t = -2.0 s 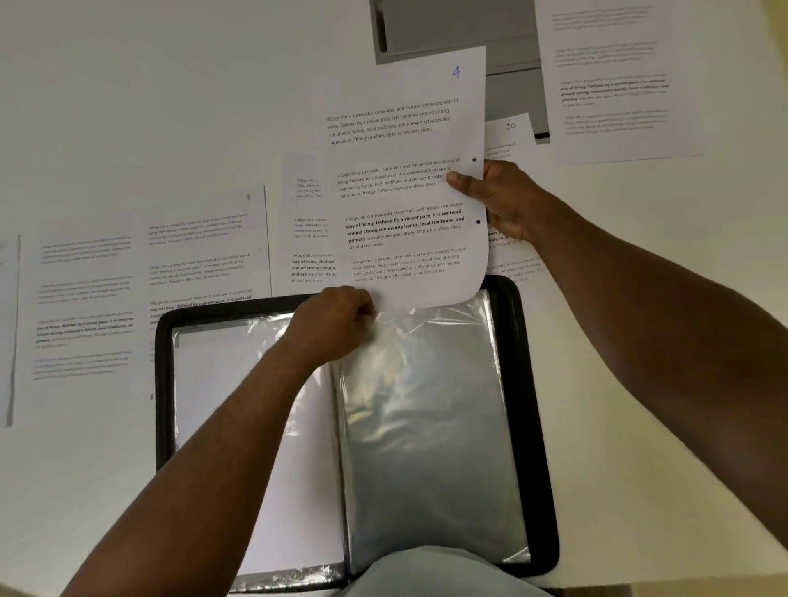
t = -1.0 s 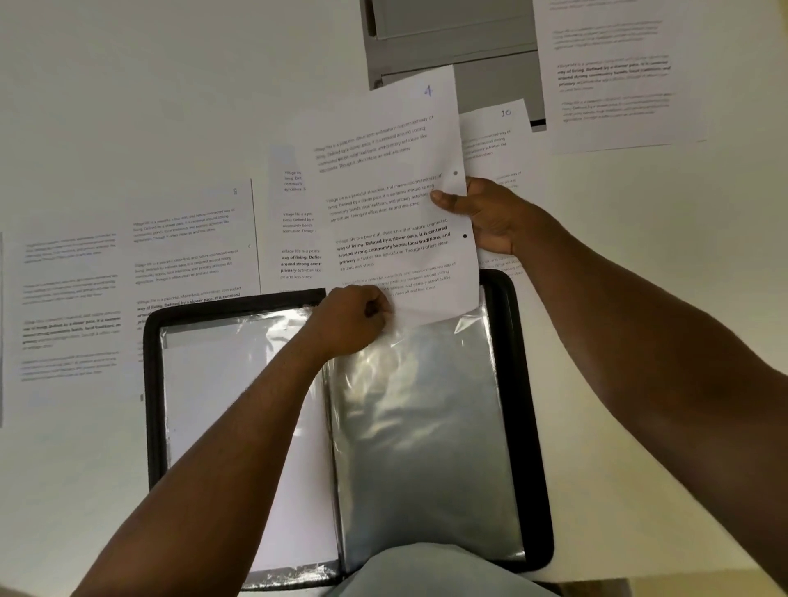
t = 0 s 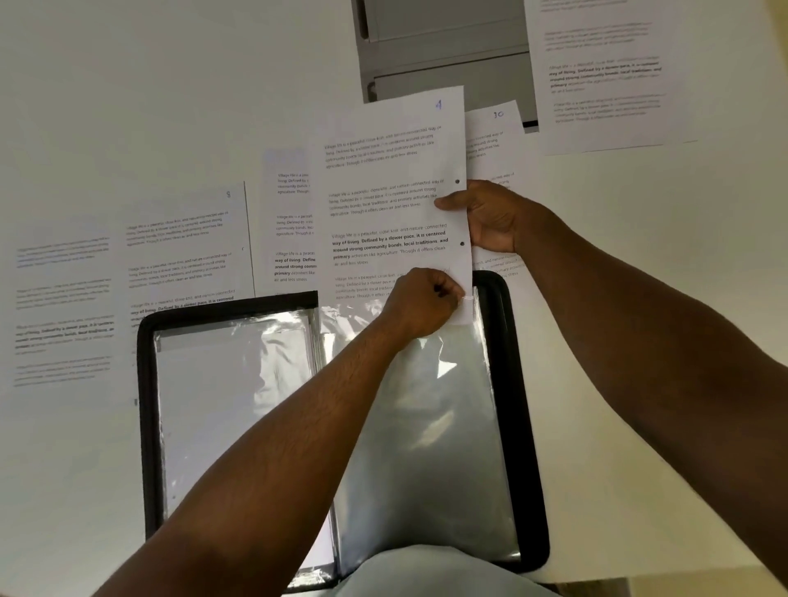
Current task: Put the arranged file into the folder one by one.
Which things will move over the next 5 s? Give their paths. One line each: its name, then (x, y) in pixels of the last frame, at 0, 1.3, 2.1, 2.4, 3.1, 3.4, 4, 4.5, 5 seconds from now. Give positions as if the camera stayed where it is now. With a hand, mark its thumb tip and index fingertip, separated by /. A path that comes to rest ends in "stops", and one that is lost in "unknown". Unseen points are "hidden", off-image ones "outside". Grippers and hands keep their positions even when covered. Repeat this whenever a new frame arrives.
printed sheet numbered 4: (392, 217) (380, 257) (385, 287) (387, 280) (388, 276) (391, 308) (400, 360) (403, 393) (405, 410)
left hand: (454, 293)/(462, 296) (344, 309)/(348, 307) (342, 313)/(348, 310) (347, 310)/(351, 308) (412, 301)/(400, 313) (410, 302)/(403, 309) (382, 310)/(385, 308) (380, 303)/(382, 301) (376, 303)/(380, 302)
right hand: (435, 207)/(421, 197) (428, 246)/(419, 244) (429, 240)/(420, 229) (420, 186)/(421, 186) (404, 186)/(397, 182) (414, 217)/(404, 217) (416, 277)/(417, 278) (400, 304)/(414, 289) (399, 307)/(423, 295)

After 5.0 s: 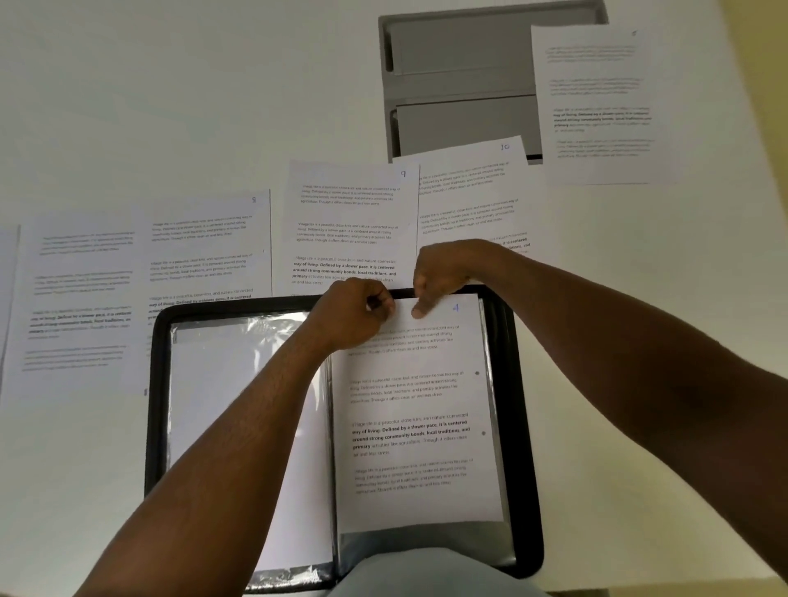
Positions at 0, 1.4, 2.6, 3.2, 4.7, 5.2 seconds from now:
printed sheet numbered 4: (414, 409) (418, 468) (235, 478) (232, 451) stops
printed sheet numbered 5: (600, 102) (600, 102) (600, 102) (600, 102) (610, 111) (660, 87)
clear plastic folder sleeve: (419, 426) (420, 474) (235, 481) (232, 451) stops
left hand: (390, 307)/(393, 307) (390, 358)/(369, 332) (230, 468)/(207, 412) (382, 332)/(369, 292) (599, 110)/(550, 101) (574, 105)/(555, 117)
right hand: (411, 312)/(433, 303) (431, 351)/(417, 356) (272, 506)/(293, 437) (452, 326)/(471, 310) (648, 135)/(682, 130) (714, 144)/(714, 133)

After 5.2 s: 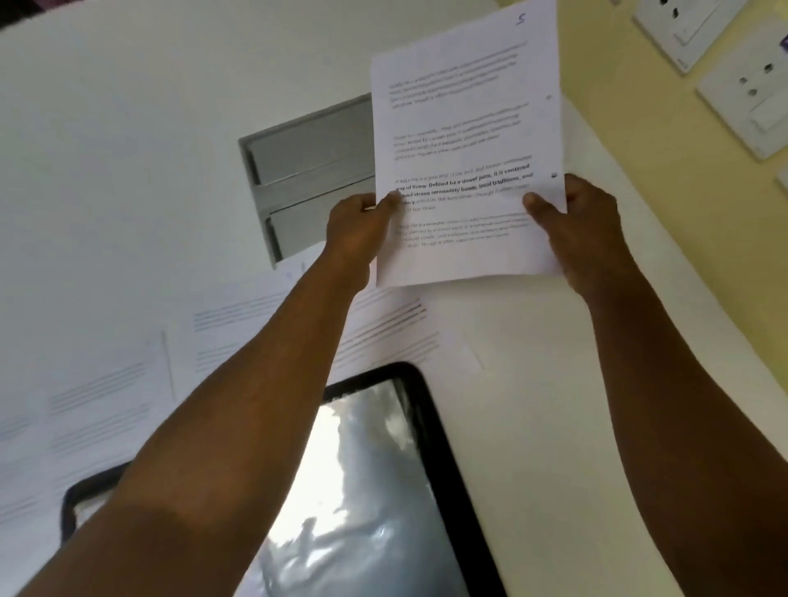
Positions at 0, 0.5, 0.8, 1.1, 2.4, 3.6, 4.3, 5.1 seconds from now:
printed sheet numbered 5: (468, 154) (371, 409) (348, 487) (416, 460) (492, 318) (260, 269) (282, 320) (287, 321)
clear plastic folder sleeve: (351, 511) (351, 511) (351, 511) (351, 511) (391, 515) (399, 514) stops
left hand: (397, 190)/(391, 201) (288, 445)/(292, 437) (276, 520)/(282, 515) (266, 491)/(251, 455) (298, 429)/(303, 432) (303, 452)/(311, 440) (266, 455)/(272, 446) (271, 437)/(270, 424)
right hand: (529, 194)/(529, 181) (427, 396)/(424, 383) (401, 468)/(403, 450) (485, 468)/(488, 445) (547, 337)/(545, 335) (305, 307)/(311, 293) (327, 319)/(326, 306) (330, 321)/(332, 308)

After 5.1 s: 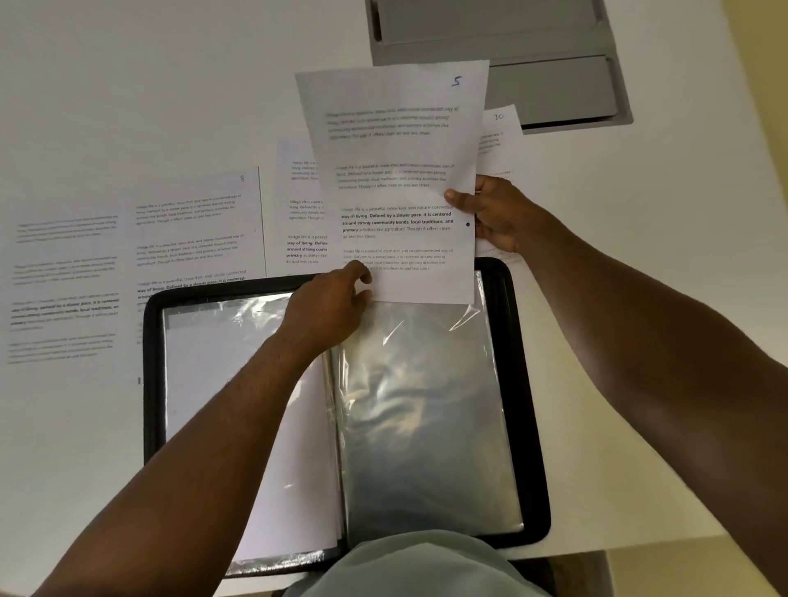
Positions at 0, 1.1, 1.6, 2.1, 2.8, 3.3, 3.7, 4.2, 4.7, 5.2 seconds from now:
printed sheet numbered 5: (396, 187) (391, 217) (401, 267) (405, 308) (414, 389) (417, 395) (418, 398) (426, 403) (261, 442) (249, 437)
clear plastic folder sleeve: (425, 409) (422, 406) (420, 404) (420, 406) (420, 404) (419, 406) (422, 410) (427, 423) (264, 464) (248, 443)
left hand: (368, 289)/(366, 278) (379, 301)/(381, 298) (384, 293)/(378, 297) (383, 293)/(384, 292) (386, 291)/(389, 293) (384, 289)/(387, 291) (379, 296)/(372, 264) (377, 420)/(366, 376) (229, 449)/(250, 426) (166, 455)/(146, 431)
right hand: (444, 197)/(443, 187) (435, 222)/(428, 211) (439, 244)/(436, 236) (428, 232)/(427, 218) (416, 291)/(420, 290) (389, 274)/(436, 290) (451, 304)/(450, 284) (452, 368)/(452, 356) (246, 397)/(226, 422) (279, 459)/(289, 390)

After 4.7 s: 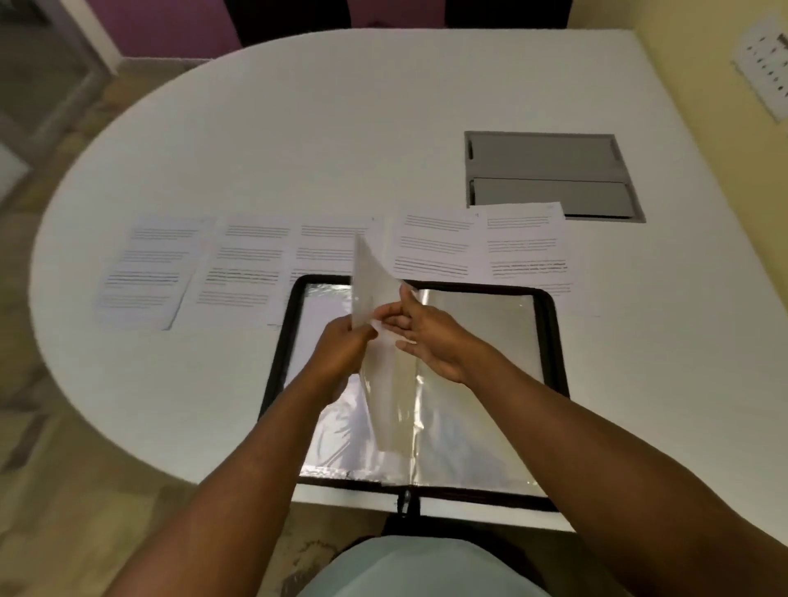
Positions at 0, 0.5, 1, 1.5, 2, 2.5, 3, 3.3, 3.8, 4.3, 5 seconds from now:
printed sheet numbered 5: (382, 345) (346, 378) (347, 378) (349, 372) stops
printed sheet numbered 6: (150, 271) (150, 271) (150, 271) (150, 271) (168, 277) (163, 275) (223, 229) (301, 246) (433, 271) (550, 228) (562, 217)
clear plastic folder sleeve: (384, 354) (346, 381) (347, 380) (349, 372) stops
left hand: (374, 329)/(385, 321) (297, 366)/(285, 351) (287, 351)/(282, 325) (136, 267)/(117, 256) (135, 273)/(97, 268) (116, 265)/(88, 261) (151, 226)/(150, 221) (236, 242)/(237, 239) (383, 266)/(385, 263) (474, 306)/(467, 290) (470, 306)/(474, 296)
right hand: (399, 289)/(372, 317) (373, 387)/(384, 346) (312, 350)/(339, 334) (164, 282)/(192, 271) (166, 281)/(195, 269) (166, 265)/(177, 264) (240, 228)/(243, 233) (322, 241)/(328, 241) (469, 251)/(473, 250) (596, 224)/(599, 224) (598, 219)/(599, 219)

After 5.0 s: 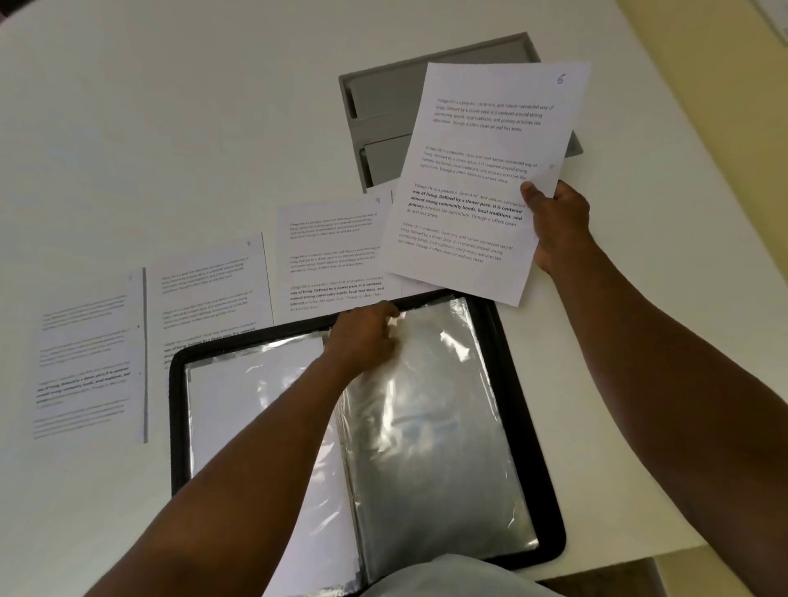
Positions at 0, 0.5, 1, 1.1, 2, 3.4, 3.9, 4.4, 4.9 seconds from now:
printed sheet numbered 6: (480, 182) (474, 173) (422, 145) (398, 155) (384, 219) (394, 236) (377, 263) (387, 276) (394, 301)
left hand: (393, 337)/(395, 320) (399, 329)/(401, 328) (387, 332)/(391, 330) (393, 333)/(396, 333) (354, 333)/(359, 326) (338, 338)/(344, 335) (343, 328)/(349, 325) (384, 327)/(379, 335) (377, 326)/(378, 330)
right hand: (522, 186)/(523, 184) (511, 184)/(513, 180) (459, 173)/(461, 168) (436, 179)/(438, 173) (423, 224)/(422, 215) (435, 241)/(422, 233) (419, 258)/(409, 254) (426, 277)/(416, 271) (421, 268)/(423, 270)

